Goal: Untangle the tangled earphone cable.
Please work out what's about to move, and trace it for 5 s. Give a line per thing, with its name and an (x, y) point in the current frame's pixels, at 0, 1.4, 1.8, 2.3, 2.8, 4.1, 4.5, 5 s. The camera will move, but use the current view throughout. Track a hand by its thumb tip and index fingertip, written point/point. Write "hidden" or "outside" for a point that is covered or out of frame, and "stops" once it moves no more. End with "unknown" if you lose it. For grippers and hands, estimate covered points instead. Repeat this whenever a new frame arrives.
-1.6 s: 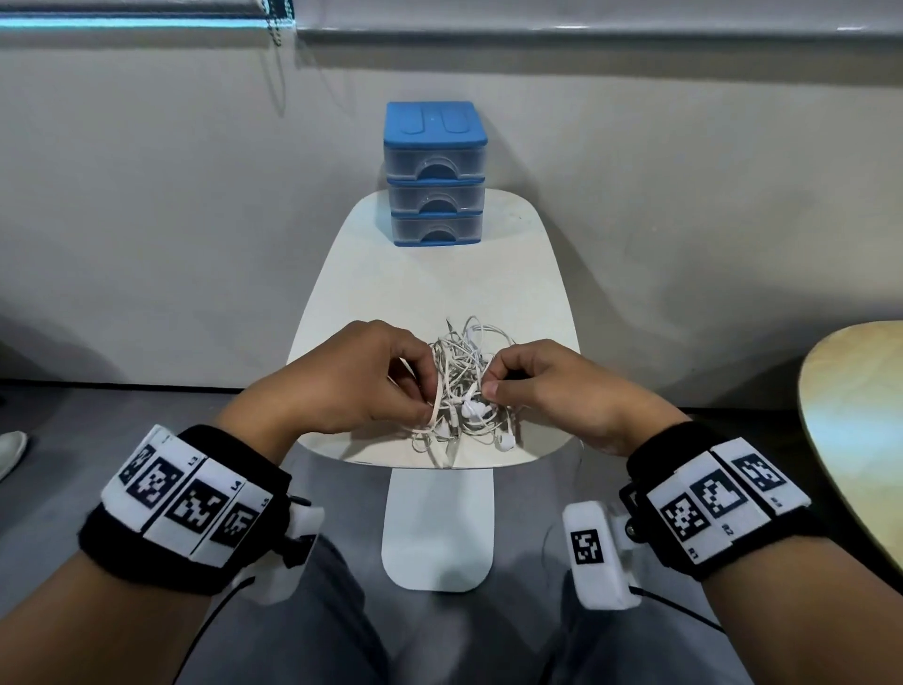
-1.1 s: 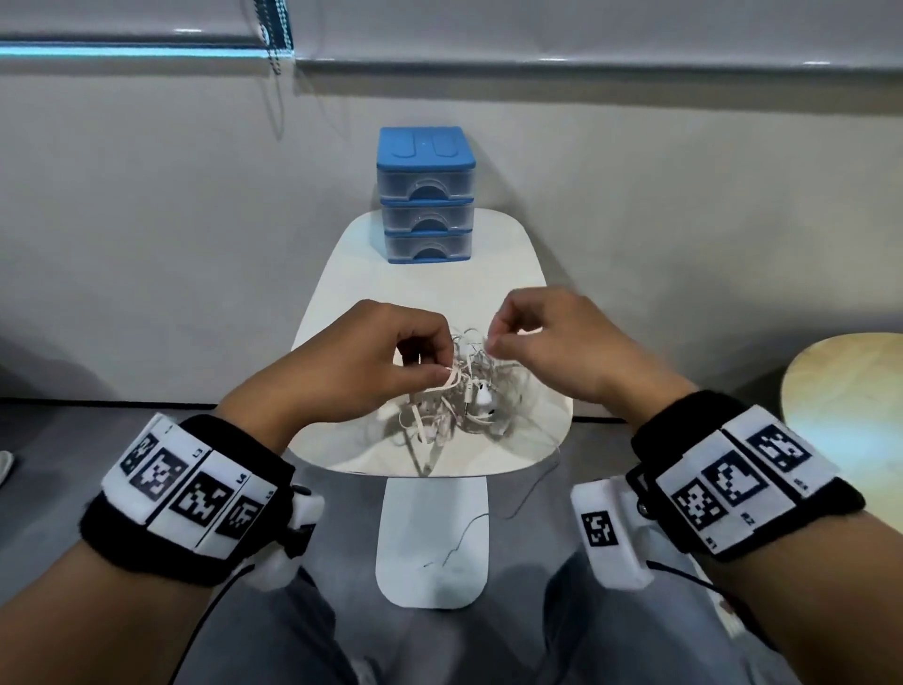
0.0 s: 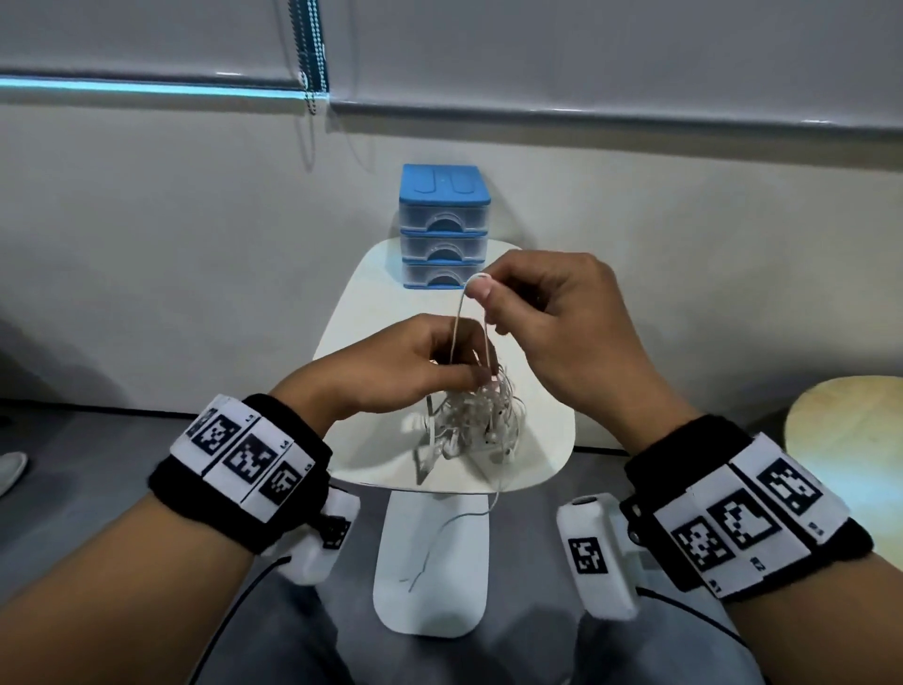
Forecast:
left hand: (480, 377)/(484, 374) (495, 360)/(486, 382) (487, 372)/(481, 392) (447, 361)/(456, 372) (461, 353)/(465, 359) (442, 404)/(457, 403) (430, 400)/(452, 424) (429, 404)/(453, 425)
right hand: (477, 282)/(485, 309) (498, 299)/(517, 330) (613, 112)/(596, 147) (596, 357)/(597, 373) (484, 352)/(468, 311) (499, 386)/(513, 398) (470, 396)/(487, 395) (469, 410)/(482, 403)

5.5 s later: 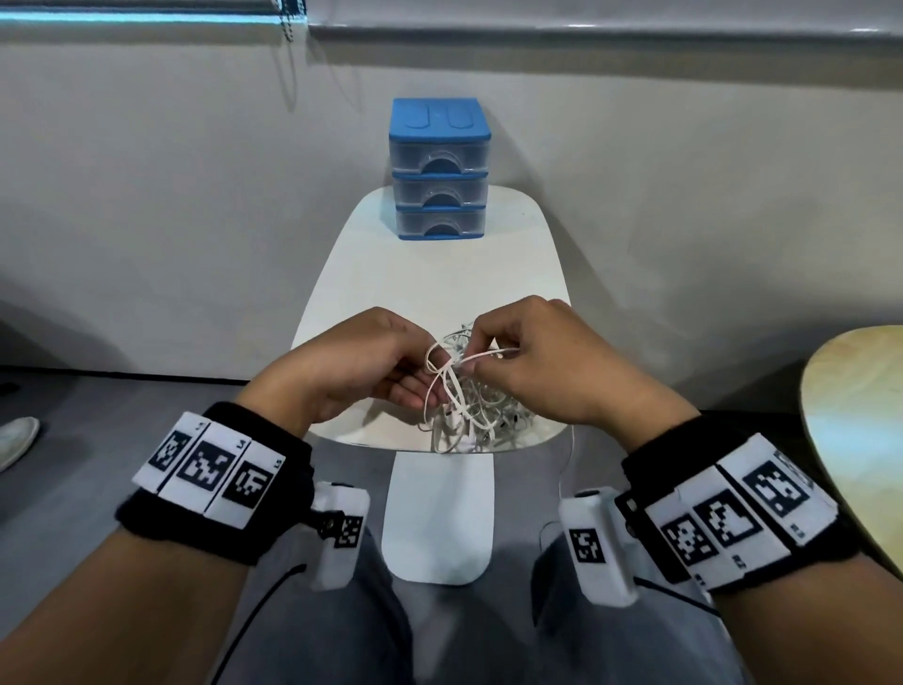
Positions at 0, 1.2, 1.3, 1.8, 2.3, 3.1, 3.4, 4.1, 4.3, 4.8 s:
tangled white earphones: (473, 395) (435, 384) (435, 387) (468, 401) (471, 387) (460, 391) (464, 394) (459, 386) (460, 383) (464, 393)
left hand: (423, 364)/(453, 378) (430, 343)/(429, 345) (428, 368)/(435, 358) (480, 356)/(490, 362) (464, 307)/(459, 319) (458, 242)/(463, 225) (499, 316)/(497, 311) (452, 249)/(448, 264) (456, 285)/(462, 280) (481, 346)/(492, 351)
right hand: (461, 364)/(475, 368) (457, 345)/(461, 356) (464, 354)/(469, 365) (477, 325)/(473, 330) (505, 328)/(532, 354) (484, 314)/(481, 343) (483, 156)/(463, 189) (453, 312)/(467, 335) (500, 283)/(485, 307) (569, 55)/(539, 64)

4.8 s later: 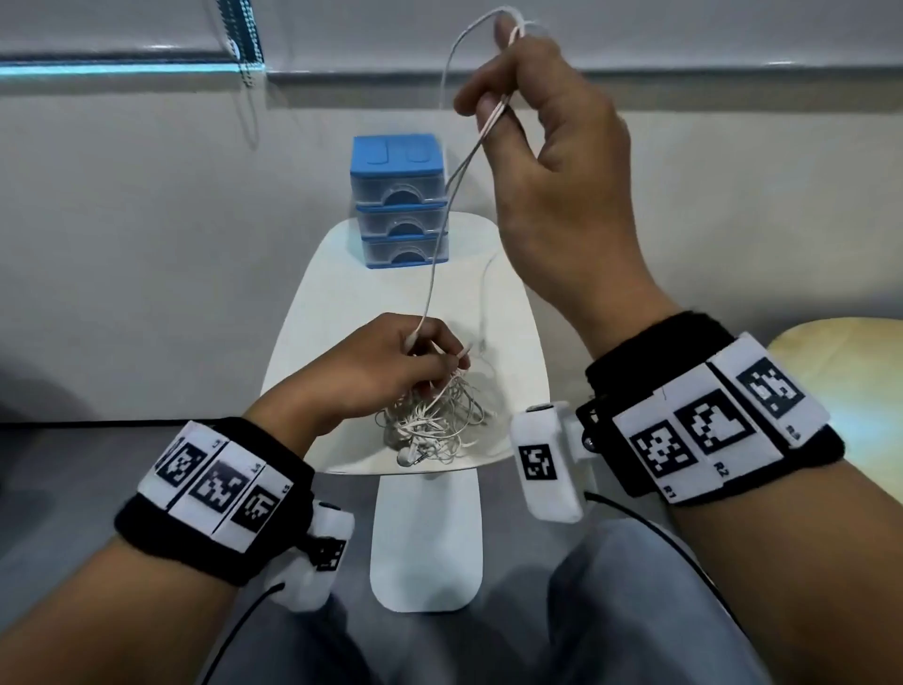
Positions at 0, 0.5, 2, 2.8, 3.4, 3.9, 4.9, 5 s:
left hand: (450, 366)/(460, 371) (442, 320)/(457, 340) (398, 388)/(414, 385) (417, 371)/(432, 347) (456, 370)/(449, 326) (407, 317)/(408, 299) (397, 240)/(409, 234) (400, 242)/(394, 210)
right hand: (501, 105)/(476, 113) (540, 259)/(538, 275) (447, 358)/(454, 370) (454, 385)/(449, 383) (451, 372)/(453, 337) (460, 344)/(455, 355) (436, 326)/(446, 349) (435, 298)/(441, 335)

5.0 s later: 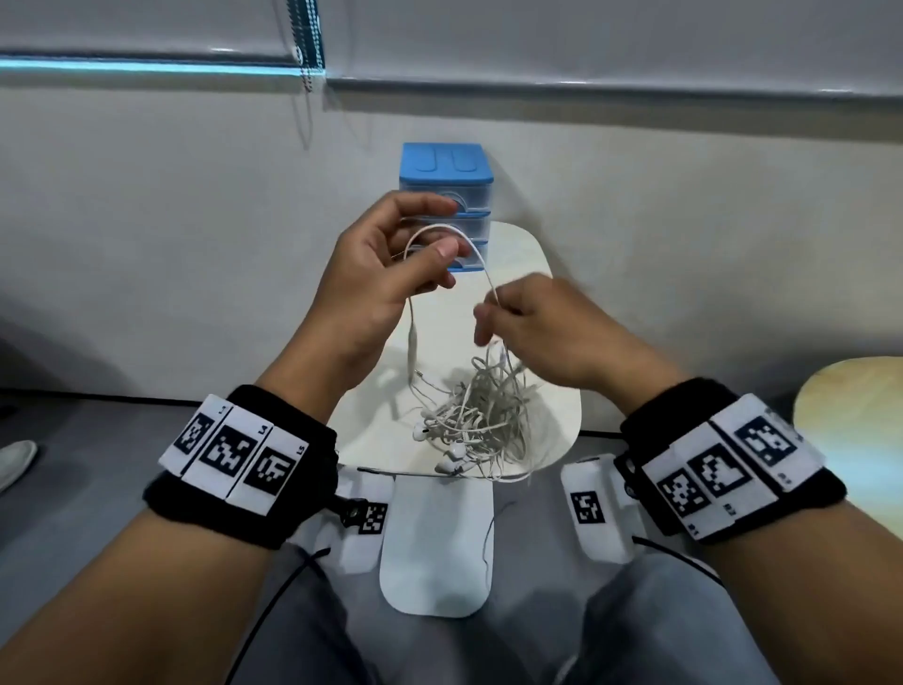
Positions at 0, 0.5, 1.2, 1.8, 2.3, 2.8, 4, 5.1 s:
tangled white earphones: (477, 415) (485, 414) (480, 409) (479, 413) (482, 413) (478, 418) (447, 393) (465, 389)
left hand: (452, 251)/(448, 219) (489, 287)/(499, 304) (502, 313)/(505, 292) (463, 283)/(466, 269) (504, 322)/(509, 320) (457, 375)/(512, 339) (435, 363)/(404, 366) (471, 418)/(469, 384)
right hand: (478, 307)/(481, 343) (499, 204)/(523, 107) (482, 141)/(456, 173) (541, 175)/(528, 111) (512, 245)/(490, 258) (603, 328)/(594, 337) (476, 408)/(513, 404) (527, 372)/(538, 397)

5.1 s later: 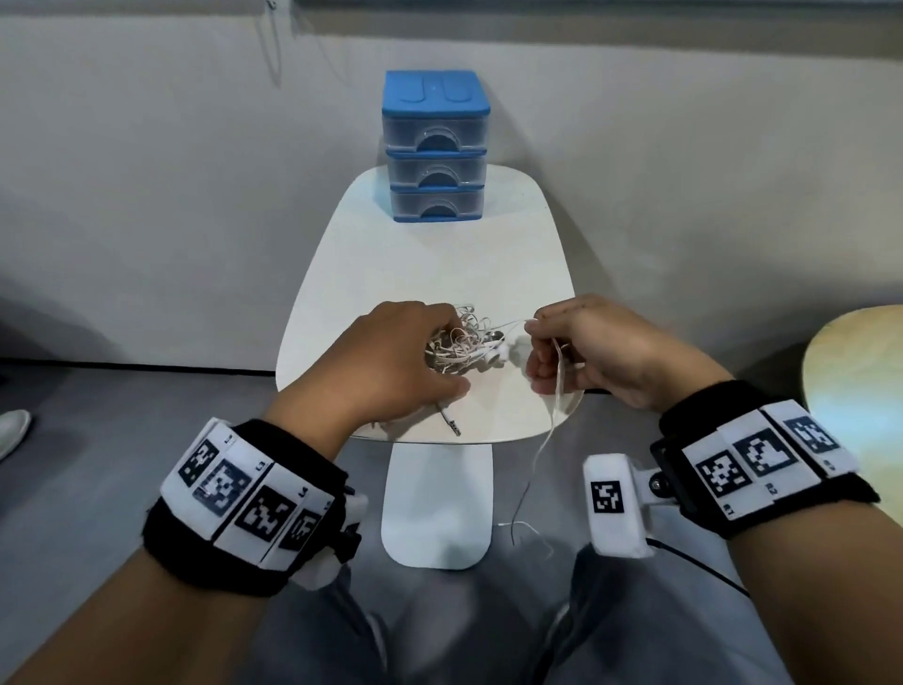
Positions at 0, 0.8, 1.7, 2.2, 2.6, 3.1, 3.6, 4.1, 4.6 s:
tangled white earphones: (459, 349) (422, 349) (454, 341) (450, 349) (450, 342) (446, 326) (450, 325) (447, 336) (443, 316)
left hand: (466, 380)/(463, 343) (443, 320)/(431, 334) (462, 328)/(461, 328) (453, 320)/(455, 325) (472, 331)/(456, 325) (438, 292)/(436, 300) (455, 285)/(458, 296) (441, 332)/(452, 320) (448, 278)/(461, 300)
right hand: (526, 329)/(539, 356) (536, 218)/(515, 248) (599, 151)/(584, 171) (495, 314)/(495, 310) (511, 254)/(518, 278) (534, 236)/(534, 255) (479, 276)/(493, 288) (487, 272)/(503, 306) (486, 243)/(492, 276)

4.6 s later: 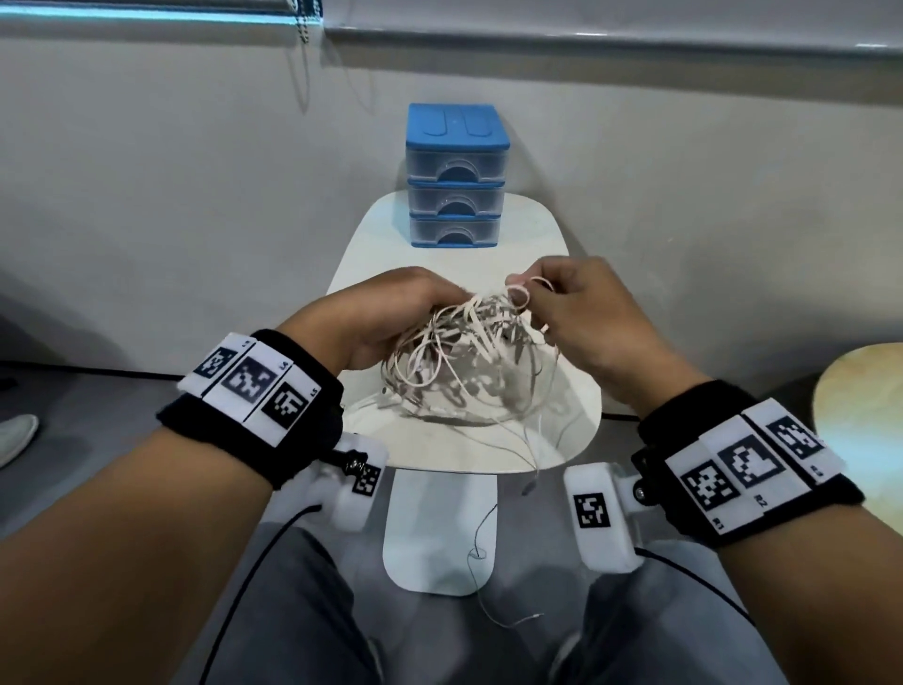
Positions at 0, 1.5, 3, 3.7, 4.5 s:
tangled white earphones: (463, 346) (497, 358) (491, 383) stops
left hand: (469, 309)/(481, 331) (511, 324)/(481, 321) (476, 366)/(498, 362) (481, 374)/(488, 353) (475, 376)/(492, 354)
right hand: (507, 277)/(512, 309) (551, 244)/(549, 273) (530, 346)/(538, 348) (537, 344)/(548, 349) (552, 318)/(564, 339)

